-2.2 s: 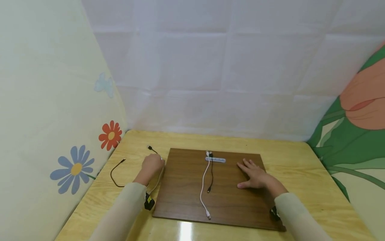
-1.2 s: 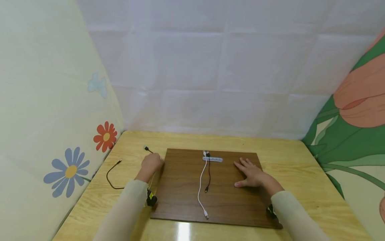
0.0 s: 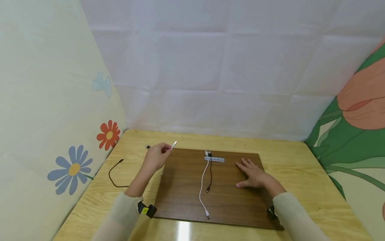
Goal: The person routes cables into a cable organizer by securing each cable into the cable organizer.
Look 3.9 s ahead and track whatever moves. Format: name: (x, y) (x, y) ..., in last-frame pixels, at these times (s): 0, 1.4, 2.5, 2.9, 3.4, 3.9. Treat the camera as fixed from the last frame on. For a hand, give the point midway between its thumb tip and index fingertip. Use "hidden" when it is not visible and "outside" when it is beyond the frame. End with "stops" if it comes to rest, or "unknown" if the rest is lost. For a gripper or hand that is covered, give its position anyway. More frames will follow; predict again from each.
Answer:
short white cable: (169, 150) (196, 163) (212, 167) (215, 170) stops
left hand: (173, 150) (204, 158) (213, 176) (214, 185) (216, 188) (218, 192)

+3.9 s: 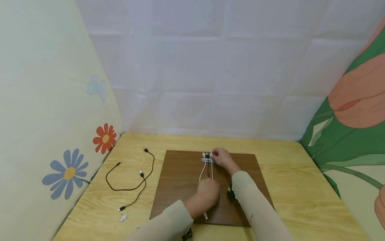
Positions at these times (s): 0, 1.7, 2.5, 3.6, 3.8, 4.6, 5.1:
short black cable: (141, 191) (141, 191) (141, 191) (142, 190) (138, 189) (148, 172) (175, 166)
left hand: (215, 193) (219, 203) (162, 181) (142, 181) (143, 178) (153, 157) (182, 150)
right hand: (213, 158) (214, 156) (224, 160) (233, 164) unknown

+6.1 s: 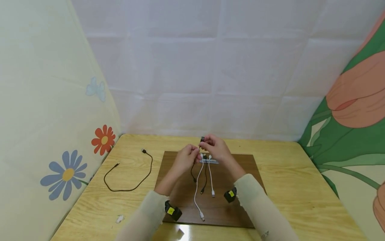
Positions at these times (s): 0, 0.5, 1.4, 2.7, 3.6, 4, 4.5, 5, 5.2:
short black cable: (194, 163) (204, 159) (215, 171) stops
left hand: (201, 151) (206, 165) (218, 190) (223, 194) (222, 197) (221, 198) (220, 197) (217, 193) (213, 189)
right hand: (203, 144) (212, 142) (215, 157) (215, 157) (216, 158) (216, 157) (217, 155) stops

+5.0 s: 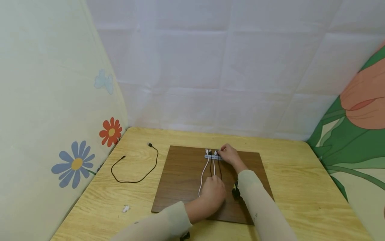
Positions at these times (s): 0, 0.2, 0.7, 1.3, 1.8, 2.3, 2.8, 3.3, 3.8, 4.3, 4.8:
long black cable: (137, 181) (137, 181) (137, 181) (137, 181) (137, 181) (137, 181) (137, 181) (137, 181) (126, 186) (122, 186) (114, 181)
left hand: (221, 189) (218, 186) (208, 178) (191, 169) (178, 164) (164, 163) (156, 164) (155, 166) (155, 165) (154, 161) (149, 144)
right hand: (222, 152) (222, 151) (232, 155) (238, 156) (238, 157) (238, 157) stops

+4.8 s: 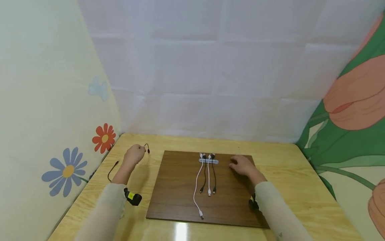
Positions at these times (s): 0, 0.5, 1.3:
long black cable: (112, 181) (138, 159) (174, 154)
left hand: (144, 149) (150, 135) (191, 121)
right hand: (233, 163) (221, 157) (197, 120)

